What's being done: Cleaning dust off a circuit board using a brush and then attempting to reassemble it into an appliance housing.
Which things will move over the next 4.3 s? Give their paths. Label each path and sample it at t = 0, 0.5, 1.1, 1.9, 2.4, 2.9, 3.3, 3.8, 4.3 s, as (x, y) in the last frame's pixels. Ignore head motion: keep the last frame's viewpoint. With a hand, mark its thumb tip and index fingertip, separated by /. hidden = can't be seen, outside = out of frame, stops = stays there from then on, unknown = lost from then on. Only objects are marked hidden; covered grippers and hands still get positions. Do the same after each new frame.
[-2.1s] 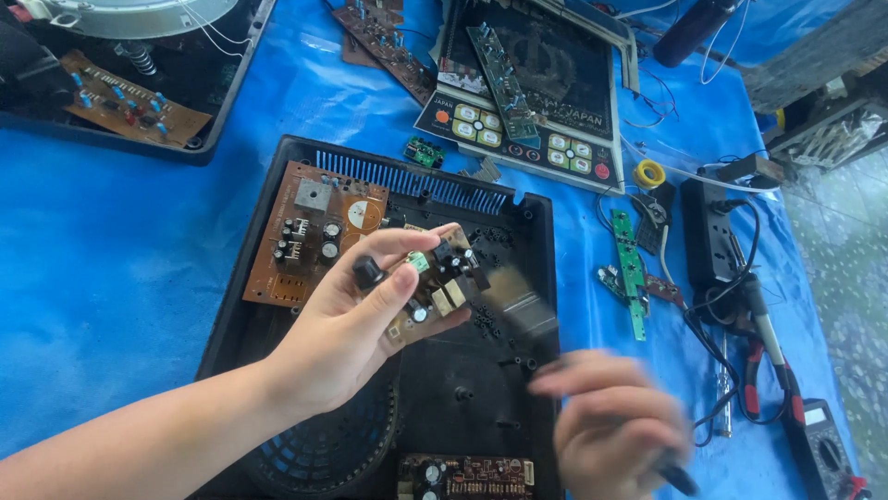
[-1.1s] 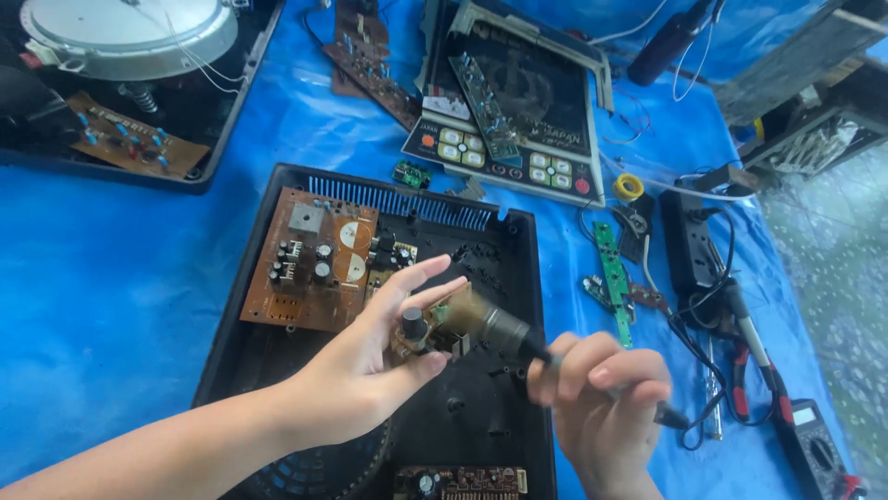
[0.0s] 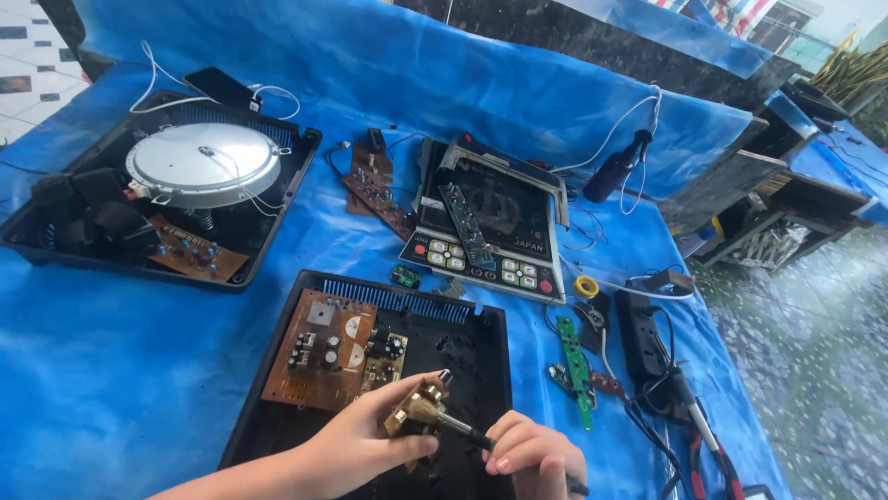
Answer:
small brown circuit board with knob: (420, 410) (418, 408) (414, 402) (429, 421) (416, 429) (421, 419) (416, 423) (418, 405) (421, 408)
black-handled paintbrush: (472, 435) (480, 441) (465, 433) (471, 451) (465, 437) (458, 457) (467, 441) (481, 431) (474, 468)
left hand: (434, 436)/(447, 377) (433, 431)/(436, 360) (424, 416)/(439, 372) (434, 446)/(452, 381) (390, 392)/(449, 406) (399, 394)/(445, 390) (400, 390)/(448, 394) (400, 378)/(439, 359) (400, 380)/(446, 372)
right hand: (547, 456)/(494, 471) (507, 495)/(498, 483) (532, 473)/(491, 492) (572, 488)/outside (544, 479)/(503, 498) (502, 498)/outside (546, 488)/(505, 494) (556, 477)/(511, 499) outside

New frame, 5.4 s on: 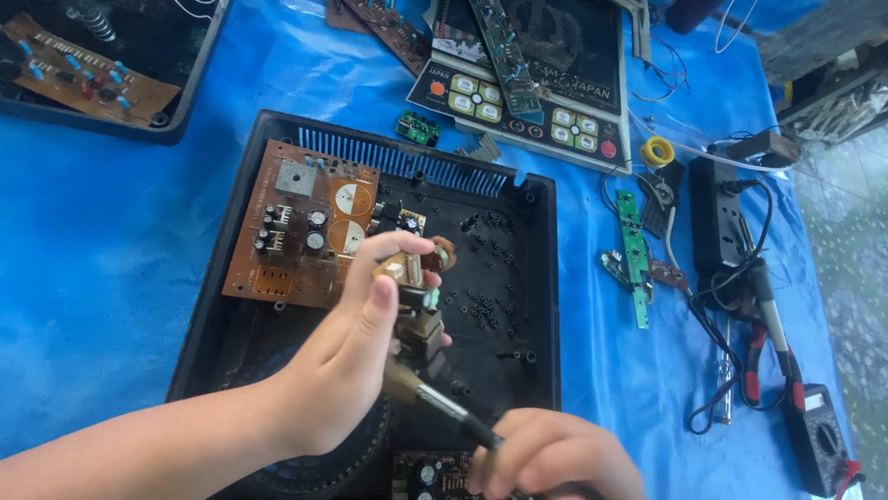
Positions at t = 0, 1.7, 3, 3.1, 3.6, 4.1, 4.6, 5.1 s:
small brown circuit board with knob: (418, 306) (429, 319) (400, 303) (401, 302) (399, 293) (405, 294) stops
black-handled paintbrush: (469, 422) (518, 422) (472, 442) (505, 420) (492, 414) (520, 389) (531, 370) (501, 400)
left hand: (384, 280)/(430, 253) (398, 278)/(464, 273) (348, 238)/(425, 234) (351, 240)/(425, 237) (360, 258)/(416, 229) (387, 290)/(422, 244) (413, 303)/(419, 271) (425, 314)/(418, 280)
right hand: (541, 494)/(521, 495) outside outside outside (619, 491)/outside (626, 488)/outside (623, 485)/(561, 485) (621, 490)/(560, 498)

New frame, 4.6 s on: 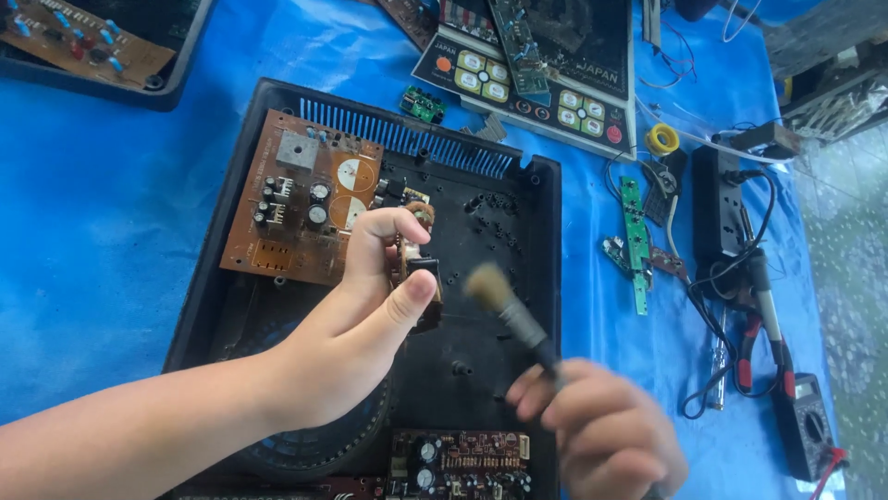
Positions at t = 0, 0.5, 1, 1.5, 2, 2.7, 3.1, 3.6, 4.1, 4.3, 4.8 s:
small brown circuit board with knob: (418, 265) (416, 268) (422, 268) (424, 268) (431, 265) (429, 280) (438, 290) (438, 294) (453, 302) (460, 310) (456, 312)
black-handled paintbrush: (542, 349) (512, 378) (543, 361) (519, 395) (508, 387) (494, 425) (523, 390) (488, 428) (498, 384) (566, 400) (562, 346)
left hand: (423, 280)/(428, 248) (435, 291)/(427, 257) (433, 287)/(424, 255) (430, 280)/(428, 251) (433, 280)/(447, 245) (397, 237)/(453, 240) (404, 249)/(471, 237) (410, 257)/(475, 242) (430, 273)/(491, 261) (443, 284)/(504, 269) (449, 295)/(502, 256)
right hand: (637, 461)/(569, 462) (636, 466)/(569, 475) (653, 443)/(583, 462) (650, 463)/(581, 482) (593, 465)/(580, 499) (547, 477)/outside (574, 487)/outside (558, 496)/outside (535, 446)/(515, 440) (607, 497)/(588, 481) (696, 409)/(627, 424)

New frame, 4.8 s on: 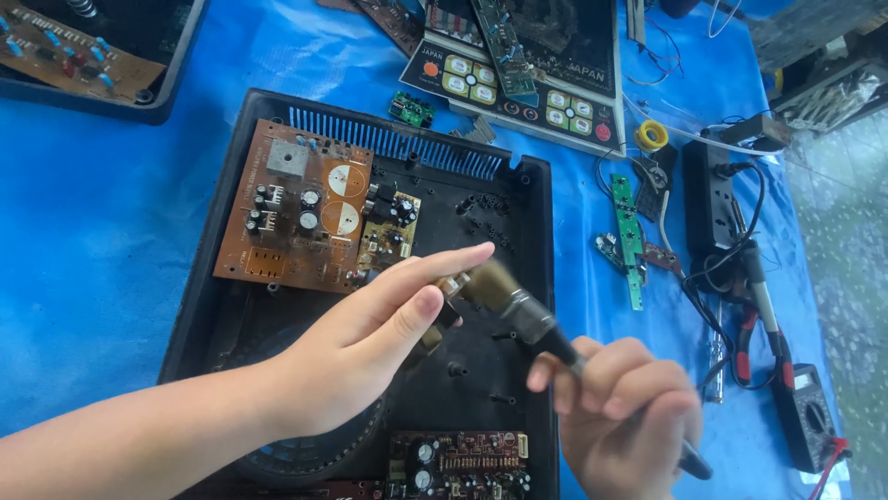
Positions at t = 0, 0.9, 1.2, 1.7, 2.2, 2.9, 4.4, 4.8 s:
small brown circuit board with knob: (444, 308) (442, 322) (440, 334) (445, 334) (445, 312) (446, 334) (446, 325) (451, 309)
black-handled paintbrush: (551, 339) (543, 349) (538, 378) (542, 387) (510, 409) (529, 375) (565, 355) (556, 345)
left hand: (435, 291)/(489, 252) (439, 295)/(485, 244) (449, 301)/(488, 262) (449, 303)/(474, 281) (440, 293)/(463, 274) (442, 294)/(494, 267) (463, 367)/(498, 265) (464, 356)/(493, 258)
right hand: (684, 396)/(617, 414) (702, 440)/(613, 450) (707, 455)/(611, 470) (612, 490)/outside (575, 483)/outside (648, 467)/(593, 486) (745, 444)/(640, 429) (695, 460)/(606, 455)

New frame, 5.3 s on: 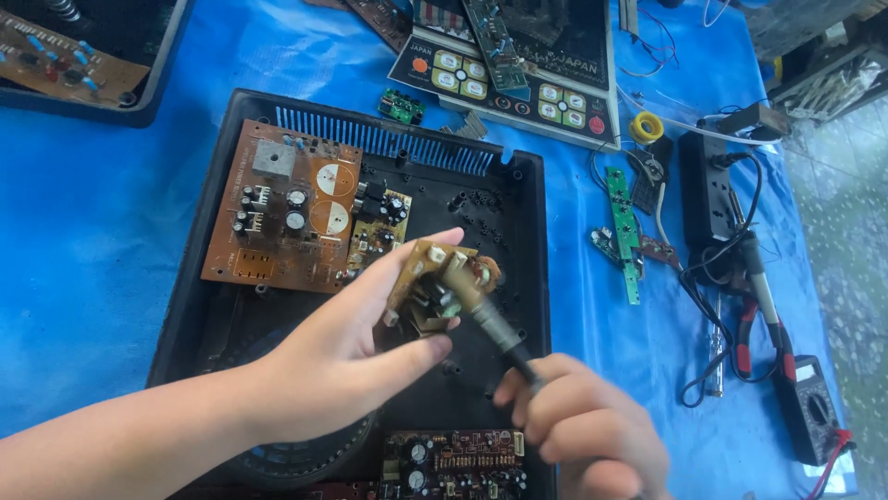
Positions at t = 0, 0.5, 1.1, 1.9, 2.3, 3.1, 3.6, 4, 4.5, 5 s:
small brown circuit board with knob: (434, 286) (432, 271) (430, 265) (435, 287) (433, 299) (427, 313) (429, 307) (450, 287) (437, 259) (310, 155)
black-handled paintbrush: (515, 350) (541, 362) (539, 357) (530, 359) (536, 341) (533, 361) (527, 350) (542, 344) (513, 357) (481, 338)
left hand: (446, 340)/(461, 236) (441, 319)/(458, 226) (435, 311)/(452, 222) (451, 339)/(470, 240) (453, 351)/(472, 247) (442, 351)/(473, 273) (438, 336)/(456, 274) (440, 324)/(453, 258) (434, 316)/(425, 239) (338, 223)/(287, 140)
right hand: (630, 472)/(550, 463) (599, 464)/(564, 476) (631, 454)/(574, 481) (636, 468)/(545, 453) (630, 457)/(547, 453) (636, 467)/(563, 472) (642, 475)/(553, 445) (633, 468)/(554, 439) (586, 464)/(526, 461) (570, 453)/(498, 421)

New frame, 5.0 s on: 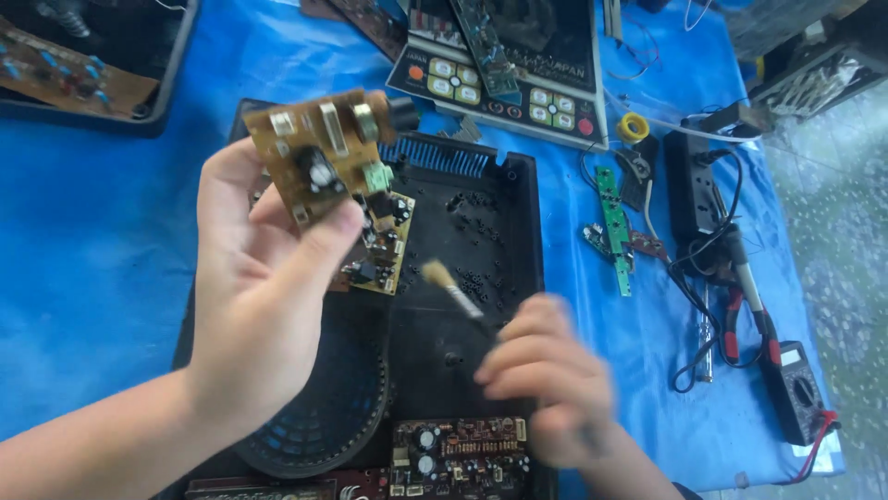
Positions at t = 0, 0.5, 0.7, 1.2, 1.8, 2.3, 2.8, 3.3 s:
small brown circuit board with knob: (322, 157) (193, 71) (215, 88) (198, 78) (269, 117) (411, 215) (404, 229) (380, 274)
black-handled paintbrush: (480, 321) (428, 278) (423, 271) (416, 280) (434, 271) (560, 273) (532, 336) (516, 315)
left hand: (348, 218)/(301, 144) (207, 110)/(169, 41) (222, 123)/(188, 45) (220, 148)/(172, 57) (289, 176)/(253, 97) (414, 261)/(395, 170) (386, 245)/(380, 161) (343, 231)/(411, 182)
right hand: (562, 416)/(497, 398) (398, 276)/(390, 232) (389, 271)/(379, 238) (385, 263)/(373, 247) (397, 264)/(391, 232) (706, 326)/(628, 328) (666, 374)/(585, 382) (643, 414)/(561, 412)

